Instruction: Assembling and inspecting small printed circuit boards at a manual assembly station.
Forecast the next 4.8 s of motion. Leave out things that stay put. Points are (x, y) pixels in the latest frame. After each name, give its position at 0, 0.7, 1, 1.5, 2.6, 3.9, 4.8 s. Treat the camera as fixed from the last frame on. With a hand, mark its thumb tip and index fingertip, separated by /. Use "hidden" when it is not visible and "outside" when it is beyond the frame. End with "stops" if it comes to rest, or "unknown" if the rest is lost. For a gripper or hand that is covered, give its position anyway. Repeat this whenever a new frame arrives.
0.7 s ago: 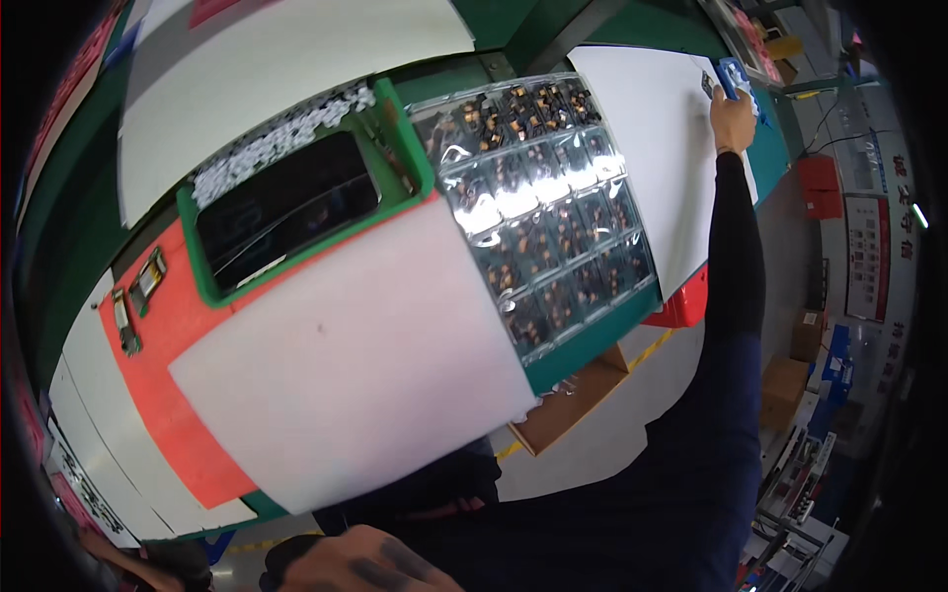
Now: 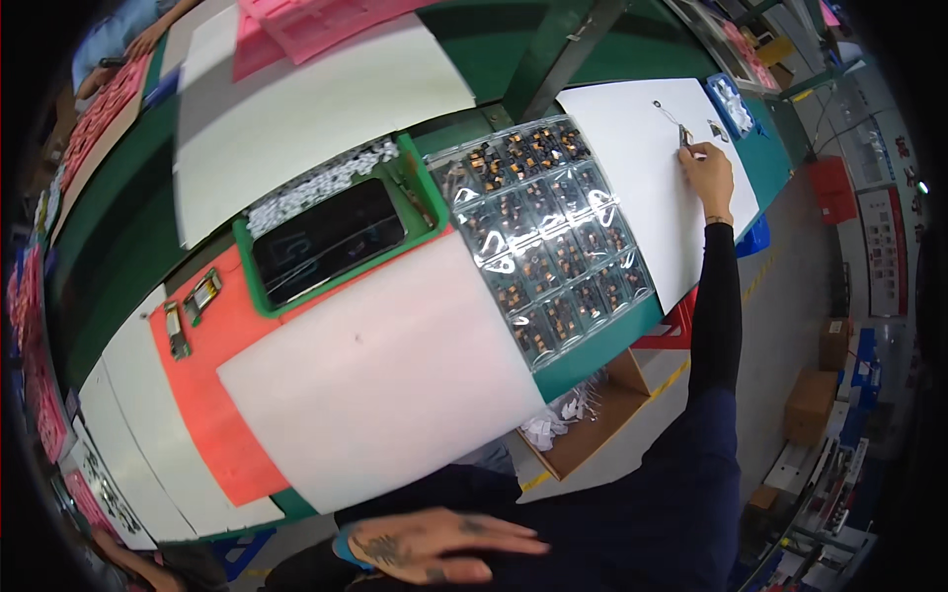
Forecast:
green circuit board with wired microphone: (684, 139) (374, 378) (325, 400) (308, 386) (320, 394) (284, 392) (261, 393)
tiny black and copper flex component: hidden hidden hidden (506, 145) (334, 392) hidden hidden
left hand: (487, 571)/(531, 546) (377, 398)/(393, 367) (322, 407)/(344, 386) (319, 396)/(333, 382) (282, 375)/(339, 381) (264, 379)/(296, 361) (274, 396)/(279, 382)
right hand: (693, 157)/(701, 159) (455, 342)/(439, 332) (511, 143)/(520, 139) (514, 147)/(518, 151) (351, 400)/(340, 386) (328, 403)/(321, 398) (301, 408)/(293, 385)

